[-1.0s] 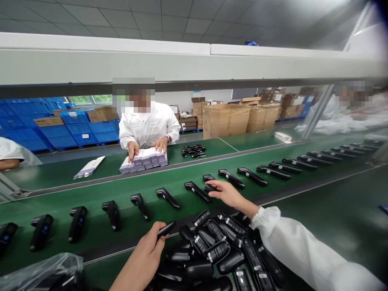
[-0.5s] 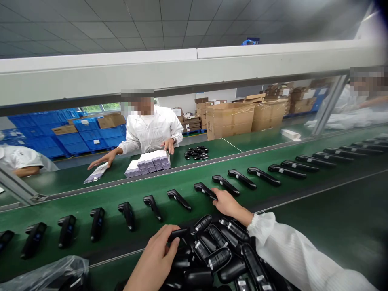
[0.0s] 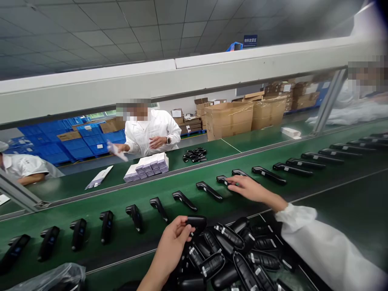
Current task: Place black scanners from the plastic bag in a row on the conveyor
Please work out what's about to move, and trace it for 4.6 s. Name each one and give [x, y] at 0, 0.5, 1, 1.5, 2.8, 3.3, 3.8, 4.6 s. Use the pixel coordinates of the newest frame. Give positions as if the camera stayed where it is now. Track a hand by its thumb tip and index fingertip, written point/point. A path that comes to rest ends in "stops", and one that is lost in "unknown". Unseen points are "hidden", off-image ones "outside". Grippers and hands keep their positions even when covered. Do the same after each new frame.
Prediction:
black battery cover: [195, 221] [211, 215] [206, 197] [233, 190] stops
black battery cover: hidden hidden [200, 225] [194, 218] [263, 182] stops
black battery cover: hidden hidden hidden hidden [185, 218] [196, 202] [246, 187] [246, 187]
left hand: [194, 223]/[192, 223] [207, 219]/[206, 220] [201, 233]/[206, 226] [195, 223]/[190, 229] [193, 227]/[188, 222] [199, 258]/[203, 245] [208, 273]/[212, 251] [197, 221]/[190, 222]
right hand: [229, 189]/[224, 183] [212, 219]/[205, 209] [209, 202]/[205, 197] [192, 225]/[185, 219] [193, 217]/[189, 209] [204, 204]/[198, 197] [198, 232]/[187, 236] [195, 216]/[191, 213]

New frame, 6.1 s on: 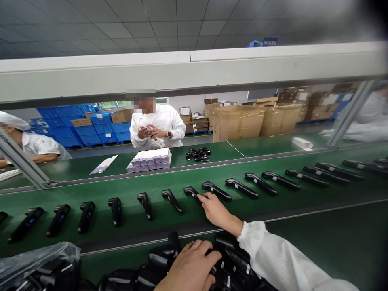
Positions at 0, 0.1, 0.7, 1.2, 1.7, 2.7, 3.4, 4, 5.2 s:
black battery cover: [199, 198] [200, 198] [214, 198] [214, 198] hidden hidden hidden hidden hidden
black battery cover: hidden hidden [185, 226] [191, 227] [208, 201] [248, 191] [248, 191] [248, 191] hidden
black battery cover: hidden hidden hidden hidden [187, 245] [224, 191] [237, 193] stops
black battery cover: hidden hidden hidden hidden hidden [201, 228] [215, 196] [218, 189] [237, 188]
black battery cover: hidden hidden hidden hidden hidden hidden hidden [190, 222] [211, 199]
left hand: [211, 280]/[225, 264] [212, 274]/[223, 266] [192, 227]/[194, 220] [188, 223]/[191, 224] [187, 236]/[189, 228] [197, 229]/[198, 224] [201, 250]/[211, 249] [192, 229]/[195, 214] [195, 261]/[202, 259]
right hand: [205, 203]/[199, 194] [205, 202]/[201, 194] [191, 218]/[184, 212] [190, 216]/[190, 222] [212, 195]/[206, 191] [227, 193]/[226, 189] [218, 198]/[214, 192] [221, 192]/[220, 184] [215, 205]/[210, 195]

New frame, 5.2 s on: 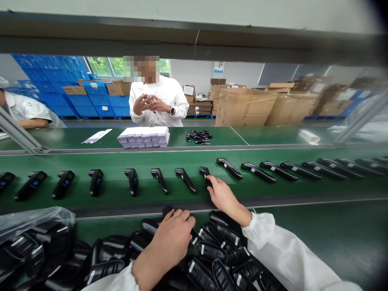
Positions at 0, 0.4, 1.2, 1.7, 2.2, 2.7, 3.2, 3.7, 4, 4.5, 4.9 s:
black battery cover: [209, 181] [211, 174] [227, 174] [244, 175] [244, 175] [244, 175] [244, 175] hidden hidden hidden hidden
black battery cover: hidden [188, 205] [215, 180] [217, 179] [239, 179] [239, 179] [239, 179] [239, 179] hidden hidden hidden
black battery cover: hidden hidden [164, 211] [172, 208] [203, 203] [218, 180] [224, 181] [234, 179] stops
black battery cover: hidden hidden hidden hidden hidden [188, 232] [184, 205] [202, 199] [211, 181] [214, 175] [229, 180]
black battery cover: hidden hidden hidden hidden hidden hidden hidden hidden hidden [203, 230] [189, 225]
left hand: [186, 235]/[193, 234] [183, 201]/[186, 199] [177, 209]/[172, 204] [173, 206]/[166, 208] [195, 205]/[194, 210] [182, 225]/[188, 228] [178, 200]/[183, 196] [195, 192]/[196, 193] [219, 230]/[224, 218] [196, 221]/[202, 221] [199, 219]/[198, 216]
right hand: [211, 187]/[206, 177] [213, 176]/[213, 166] [212, 182]/[208, 175] [221, 183]/[218, 172] [201, 205]/[192, 198] [219, 181]/[217, 178] [228, 185]/[225, 177] [206, 199]/[200, 194] [217, 184]/[212, 181] [210, 187]/[206, 181] [205, 220]/[195, 199]

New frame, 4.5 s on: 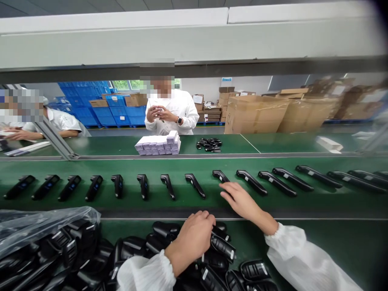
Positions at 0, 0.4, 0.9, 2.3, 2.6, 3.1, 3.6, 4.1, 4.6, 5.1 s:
black battery cover: [226, 182] [241, 187] [241, 187] hidden hidden hidden hidden hidden hidden hidden
black battery cover: [218, 232] [210, 223] [213, 185] [252, 187] [252, 187] [252, 187] [252, 187] hidden hidden hidden
black battery cover: hidden hidden hidden [230, 217] [224, 190] [225, 184] [261, 198] stops
black battery cover: hidden hidden hidden hidden hidden [203, 212] [213, 189] [212, 187] [230, 190] [230, 190]
black battery cover: hidden hidden hidden hidden hidden hidden hidden hidden [200, 224] [211, 185]
left hand: [209, 228]/[215, 228] [212, 224]/[211, 222] [206, 230]/[212, 223] [211, 220]/[219, 211] [230, 248]/[229, 234] [203, 205]/[206, 209] [169, 231]/[180, 221] [166, 216]/[173, 217] [173, 232]/[184, 224] [171, 235]/[179, 232]
right hand: [222, 194]/[217, 188] [218, 225]/[208, 205] [217, 191]/[214, 182] [223, 221]/[222, 217] [224, 194]/[219, 187] [221, 189]/[222, 179] [213, 194]/[211, 185] [210, 194]/[210, 184] [201, 231]/[198, 229] [215, 191]/[212, 182]

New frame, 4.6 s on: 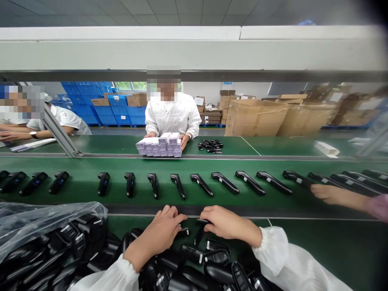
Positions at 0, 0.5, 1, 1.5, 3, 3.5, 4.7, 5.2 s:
black battery cover: [203, 221] [213, 185] [219, 183] [233, 186] [233, 186] hidden hidden hidden
black battery cover: hidden [178, 227] [172, 210] [207, 195] [205, 190] [243, 192] [262, 192] [262, 192]
black battery cover: hidden hidden hidden hidden [205, 228] [203, 219] [217, 194] [220, 192]
black handheld scanner: [178, 186] [178, 186] [178, 186] [178, 186] [199, 187] [236, 189] [258, 188] [258, 188]
left hand: [178, 227]/[188, 221] [176, 230]/[183, 228] [179, 211]/[174, 209] [199, 200]/[199, 202] [200, 233]/[203, 233] [199, 222]/[203, 212] [189, 238]/[194, 228] [196, 250]/[201, 235]
right hand: [205, 228]/[202, 226] [217, 191]/[214, 182] [221, 189]/[222, 180] [207, 198]/[204, 193] [211, 194]/[207, 189] [243, 195]/[243, 192] [224, 197]/[217, 190] [226, 195]/[223, 192]

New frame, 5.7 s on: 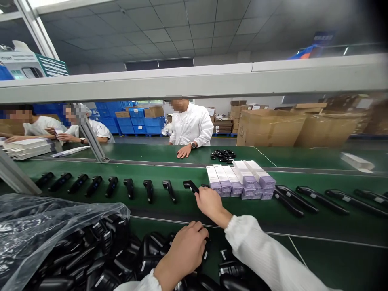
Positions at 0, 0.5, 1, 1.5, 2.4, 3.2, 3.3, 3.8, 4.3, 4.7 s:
black battery cover: [204, 234] [209, 215] [222, 210] [240, 200] [250, 196] [265, 202] [265, 202] hidden hidden hidden
black battery cover: hidden hidden hidden [213, 240] [225, 210] [225, 193] [228, 194] [239, 188] stops
black battery cover: hidden hidden hidden hidden hidden [228, 242] [225, 230] [222, 222] [222, 196] [226, 192]
black handheld scanner: [193, 188] [248, 186] stops
left hand: [202, 240]/[207, 243] [209, 220]/[206, 221] [230, 221]/[226, 219] [199, 246]/[207, 248] [218, 216]/[215, 219] [222, 250]/[225, 238] [223, 240]/[222, 227] [215, 219]/[216, 232] [223, 257]/[228, 255] [218, 250]/[225, 251]
right hand: [199, 194]/[201, 195] [210, 218]/[204, 212] [221, 213]/[218, 205] [242, 206]/[240, 196] [246, 200]/[247, 196] [232, 200]/[224, 193] [234, 201]/[229, 190] [222, 228]/[213, 218] [227, 202]/[221, 193] [227, 197]/[222, 191]

